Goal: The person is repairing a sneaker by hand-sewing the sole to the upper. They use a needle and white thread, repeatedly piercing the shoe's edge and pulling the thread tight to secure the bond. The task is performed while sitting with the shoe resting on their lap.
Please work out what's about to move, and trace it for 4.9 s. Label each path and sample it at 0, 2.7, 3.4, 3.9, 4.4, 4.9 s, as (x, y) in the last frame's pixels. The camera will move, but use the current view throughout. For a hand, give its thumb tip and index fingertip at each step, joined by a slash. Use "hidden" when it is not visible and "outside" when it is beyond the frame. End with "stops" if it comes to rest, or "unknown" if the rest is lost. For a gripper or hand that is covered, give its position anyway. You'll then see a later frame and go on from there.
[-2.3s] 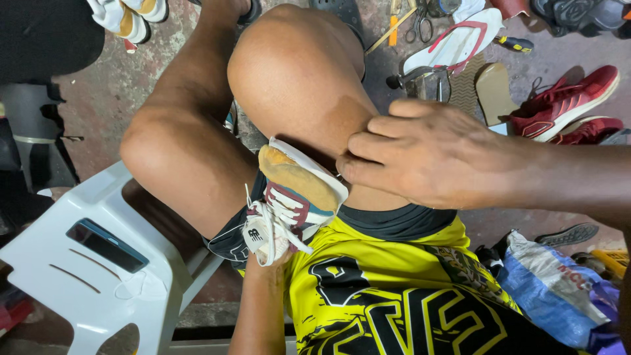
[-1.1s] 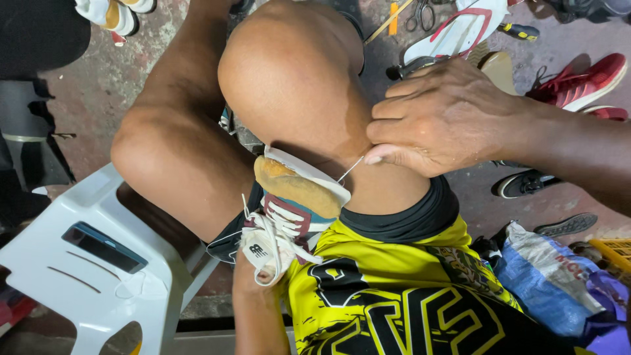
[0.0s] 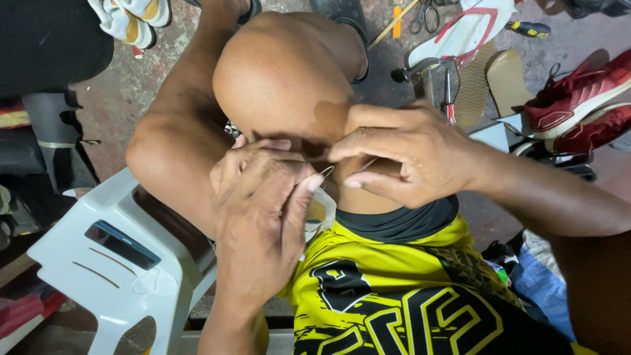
multicolored New Balance sneaker: (317, 209) (238, 215) (257, 247) (312, 163) (331, 130) (284, 177)
wooden-handled stitching awl: (320, 159) hidden hidden hidden (396, 74) (368, 116)
white sewing thread: (326, 172) (355, 199) (377, 122) (388, 101) (386, 83) (366, 107)
left hand: (319, 179)/(309, 171) (396, 192)/(325, 118) (259, 225)/(239, 199) (310, 221)/(280, 207) (283, 226)/(288, 249) (262, 255)/(256, 253)

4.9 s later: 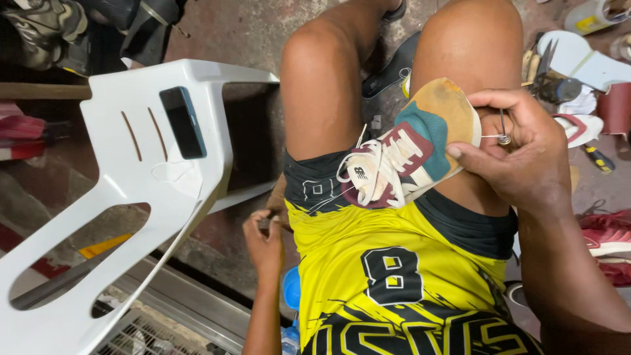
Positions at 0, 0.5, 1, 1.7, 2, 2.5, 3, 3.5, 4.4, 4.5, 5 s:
multicolored New Balance sneaker: (412, 146) (421, 145) (408, 146) (407, 141) (403, 146) (425, 152) (435, 136) (409, 155) (415, 161) (422, 161) (448, 162)
wooden-handled stitching awl: (504, 139) (513, 140) (499, 167) (529, 142) (530, 145) (532, 151) (592, 157) (452, 174) (447, 179) (451, 182) (474, 182)
white sewing thread: (490, 136) (499, 137) (457, 144) (503, 66) (404, 118) (464, 127) (466, 145) (496, 138) stops
left hand: (276, 220)/(271, 215) (378, 191)/(383, 176) (350, 180)/(352, 185) (350, 194)/(350, 182) (359, 210)/(360, 212) (303, 196)/(308, 194) (451, 178)/(411, 71) (414, 199)/(391, 92) (420, 210)/(409, 104) (424, 203)/(419, 104) (456, 200)/(466, 107)
right hand: (448, 148)/(469, 100) (455, 152)/(479, 104) (449, 204)/(480, 103) (467, 155)/(479, 163) (417, 160)/(438, 159) (489, 145)/(491, 158) (611, 131)/(582, 129) (450, 195)/(437, 169) (466, 222)/(445, 181) (479, 237)/(454, 185) (506, 244)/(483, 179)

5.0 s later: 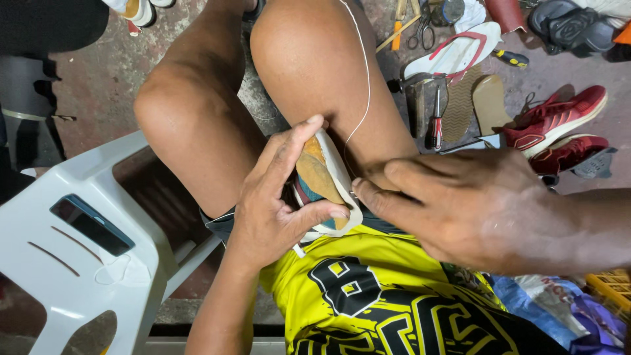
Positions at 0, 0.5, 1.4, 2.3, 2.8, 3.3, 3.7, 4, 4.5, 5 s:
multicolored New Balance sneaker: (323, 185) (336, 178) (326, 198) (339, 175) (335, 178) (342, 174) (340, 187) (333, 189) (330, 188) (311, 197)
wooden-handled stitching awl: (356, 195) hidden hidden (452, 165) (452, 165) (452, 165) (441, 165) (403, 166) (395, 166) (388, 168)
white sewing thread: (368, 89) (368, 89) (368, 89) (294, 221) (306, 238) (400, 70) (387, 67) (374, 69) (368, 70) (348, 85)
left hand: (351, 216)/(317, 119) (361, 207)/(331, 122) (310, 203)/(275, 134) (285, 232)/(278, 238) (275, 246)/(288, 242) (334, 222)/(334, 201) (332, 228)/(333, 214) (328, 234)/(331, 218) (325, 231)/(328, 215) (310, 234)/(313, 208)
right hand: (420, 229)/(367, 183) (430, 215)/(383, 179) (425, 219)/(393, 180) (300, 236)/(297, 224) (296, 212)/(301, 213) (328, 262)/(321, 242) (440, 178)/(418, 165) (429, 171)/(425, 164) (425, 173)/(418, 166) (405, 182)/(388, 166)

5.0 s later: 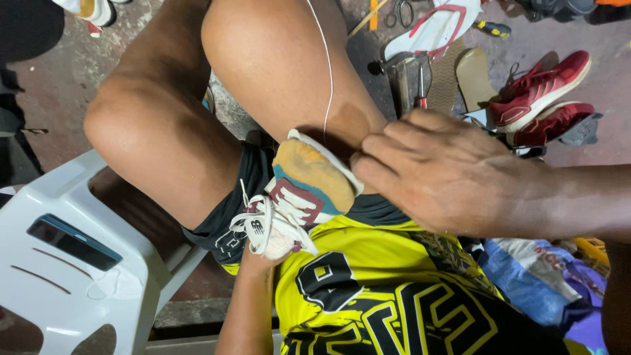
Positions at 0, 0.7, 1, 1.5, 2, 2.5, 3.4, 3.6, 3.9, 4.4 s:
multicolored New Balance sneaker: (301, 192) (286, 199) (284, 198) (287, 198) (285, 205) (279, 182) (279, 188) (279, 185) (274, 188) (270, 184)
wooden-handled stitching awl: (367, 166) (358, 167) hidden hidden hidden (371, 170) (467, 207) (433, 219) hidden hidden
white sewing thread: (329, 74) (322, 74) (322, 85) (320, 85) (342, 172) (324, 92) (385, 208) (376, 173) (367, 135) (352, 158)
left hand: (302, 229)/(304, 203) (282, 233)/(278, 218) (283, 233)/(279, 217) (283, 232)/(280, 218) (236, 256)/(246, 237) (360, 190)/(360, 166) (373, 217)/(381, 158) (380, 221)/(370, 143) (383, 216)/(357, 142) (380, 206)/(333, 129)
right hand: (386, 179)/(368, 162) (359, 184)/(401, 148) (361, 183)/(382, 155) (368, 167)/(391, 144) (388, 162)/(410, 134) (379, 182)/(400, 156) (409, 220)/(408, 213) (373, 208)/(369, 197) (471, 9)/(462, 18) (435, 125)/(413, 104)

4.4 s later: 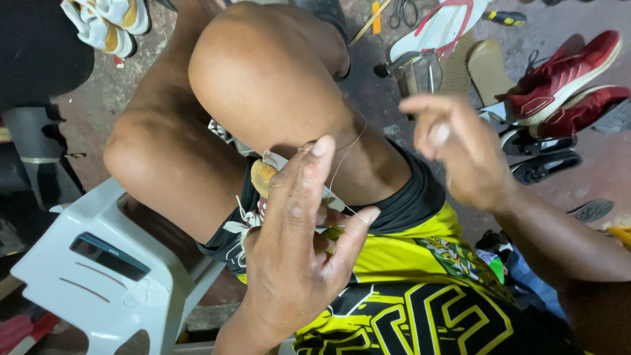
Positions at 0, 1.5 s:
multicolored New Balance sneaker: (266, 192) (340, 144)
white sewing thread: (340, 168) (250, 231)
left hand: (373, 212)/(320, 140) (252, 247)/(247, 241)
right hand: (432, 129)/(411, 109) (359, 160)/(354, 88)

